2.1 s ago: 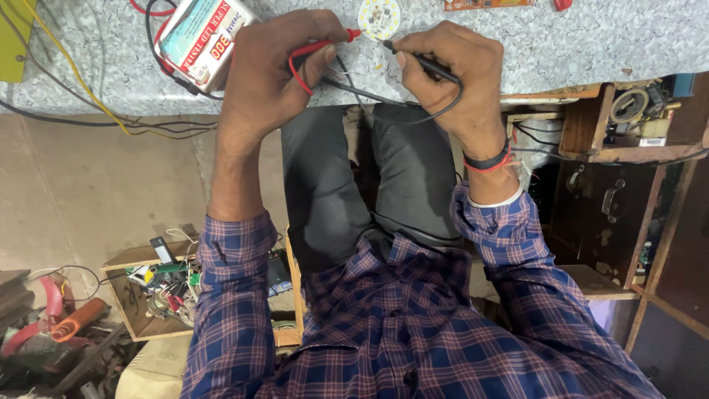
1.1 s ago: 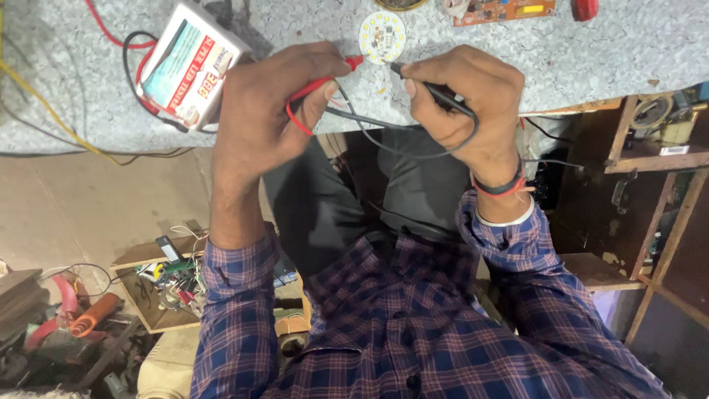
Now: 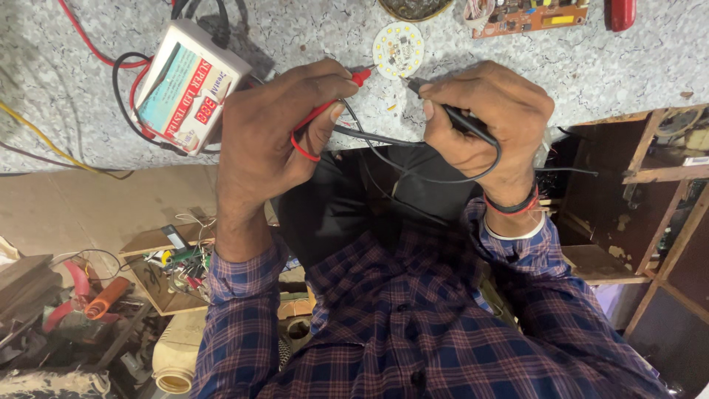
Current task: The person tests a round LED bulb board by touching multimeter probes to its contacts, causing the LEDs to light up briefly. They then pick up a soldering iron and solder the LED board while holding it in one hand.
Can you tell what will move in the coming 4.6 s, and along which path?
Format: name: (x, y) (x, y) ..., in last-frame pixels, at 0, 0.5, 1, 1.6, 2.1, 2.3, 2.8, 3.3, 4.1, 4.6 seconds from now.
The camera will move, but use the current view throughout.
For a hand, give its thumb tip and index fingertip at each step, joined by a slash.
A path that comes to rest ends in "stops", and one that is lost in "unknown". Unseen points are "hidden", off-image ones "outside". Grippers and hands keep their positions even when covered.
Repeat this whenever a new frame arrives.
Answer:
red test probe: (330, 101) (332, 100) (331, 96) (330, 91) (330, 86) (332, 87) (333, 90) (332, 90) (332, 95) (332, 96)
black test probe: (452, 112) (442, 106) (442, 99) (441, 95) (448, 99) (451, 100) stops
left hand: (347, 104)/(346, 92) (346, 103)/(348, 89) (347, 97)/(347, 83) (343, 95)/(348, 75) (345, 88)/(350, 65) (348, 90)/(353, 67) (350, 94)/(354, 74) (348, 92)/(353, 72) (349, 96)/(353, 76) (346, 101)/(348, 84)
right hand: (426, 98)/(431, 91) (416, 96)/(420, 92) (417, 89)/(420, 84) (418, 86)/(420, 82) (426, 88)/(430, 84) (429, 91)/(432, 81) (432, 91)/(432, 80) (429, 92)/(432, 83) (433, 91)/(434, 89) (433, 95)/(435, 90)

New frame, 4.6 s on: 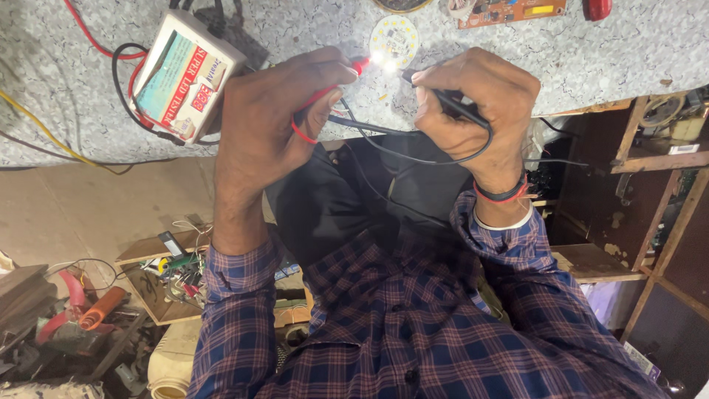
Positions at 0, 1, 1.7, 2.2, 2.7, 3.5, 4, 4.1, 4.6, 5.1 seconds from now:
red test probe: (328, 90) (328, 76) (324, 79) (318, 75) (315, 71) (313, 64) (312, 56) stops
white Super LED Tester box: (186, 78) (186, 78) (186, 78) (182, 77) (181, 77) (178, 72) (172, 64) stops
left hand: (342, 95)/(343, 78) (345, 82)/(343, 59) (343, 84)/(342, 62) (337, 81)/(331, 64) (335, 77)/(329, 63) (330, 75)/(329, 57) (326, 61)/(329, 56) (330, 60)/(328, 57) (323, 62)/(324, 50) (330, 61)/(332, 47)

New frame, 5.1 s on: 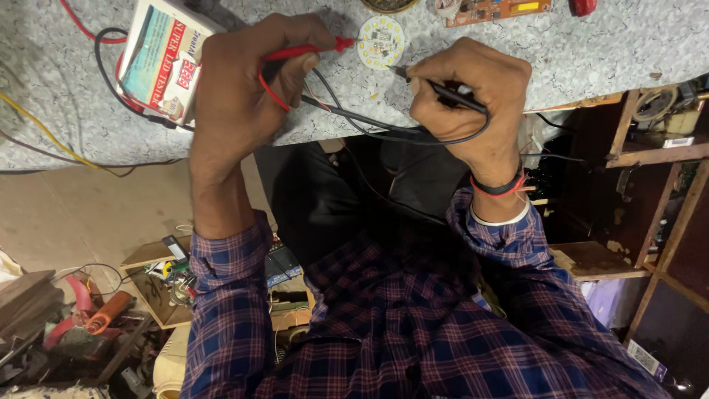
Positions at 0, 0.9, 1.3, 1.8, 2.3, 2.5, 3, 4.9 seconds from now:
red test probe: (305, 50) (310, 16) (321, 0) (320, 2) (318, 5) (320, 5) (342, 10) hidden
white Super LED Tester box: (167, 60) (156, 16) (143, 14) (144, 16) (141, 15) (143, 19) (146, 25) hidden
left hand: (323, 57)/(324, 43) (333, 27)/(335, 18) (328, 16)/(327, 10) (315, 18)/(319, 2) (324, 20)/(326, 10) (337, 11)/(340, 12) outside/(312, 3) unknown

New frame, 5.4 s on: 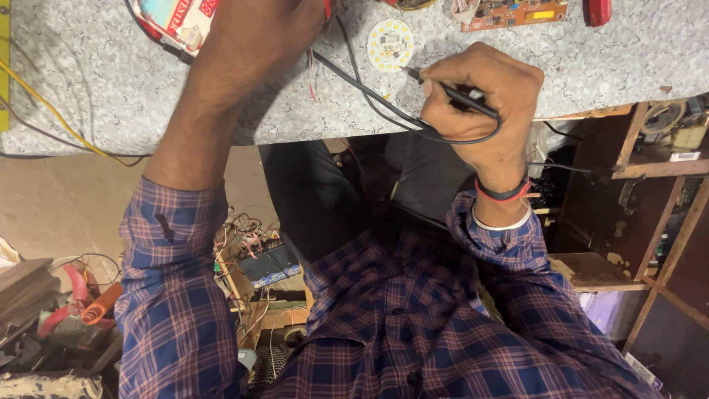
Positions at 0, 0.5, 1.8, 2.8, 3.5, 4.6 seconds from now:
red test probe: hidden hidden hidden (389, 9) (374, 11) (380, 19)
white Super LED Tester box: hidden hidden hidden (200, 3) outside outside

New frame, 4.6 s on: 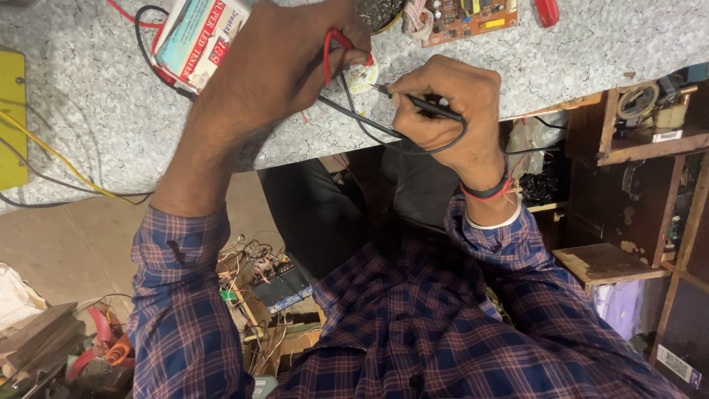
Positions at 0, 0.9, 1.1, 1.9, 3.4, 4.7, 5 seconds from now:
red test probe: (349, 44) (349, 50) (350, 53) (347, 67) (344, 79) (337, 95) (338, 95)
white Super LED Tester box: (199, 39) (193, 48) (191, 51) (188, 54) (185, 50) (201, 53) (201, 53)
left hand: (363, 58)/(352, 48) (354, 65)/(348, 58) (359, 70)/(351, 61) (344, 71)/(348, 67) (338, 85)/(345, 79) (328, 119)/(317, 110) (326, 119)/(326, 111)

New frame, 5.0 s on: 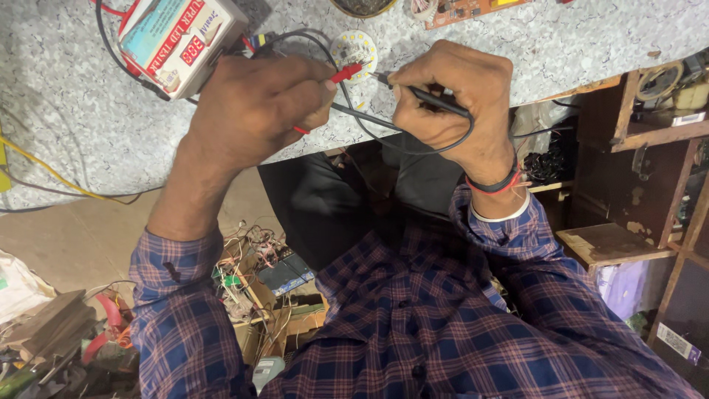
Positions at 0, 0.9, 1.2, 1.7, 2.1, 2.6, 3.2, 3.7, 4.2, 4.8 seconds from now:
red test probe: (332, 79) (332, 55) (327, 57) (326, 68) (329, 69) (326, 73) (326, 74) (320, 75) (323, 78) (324, 80)
left hand: (321, 104)/(320, 96) (334, 76)/(323, 60) (335, 73)/(321, 60) (335, 79)/(323, 73) (332, 76)/(308, 76) (324, 73)/(309, 68) (322, 69)/(307, 70) (337, 86)/(317, 79) (343, 91)/(323, 81) (341, 91)/(319, 82)

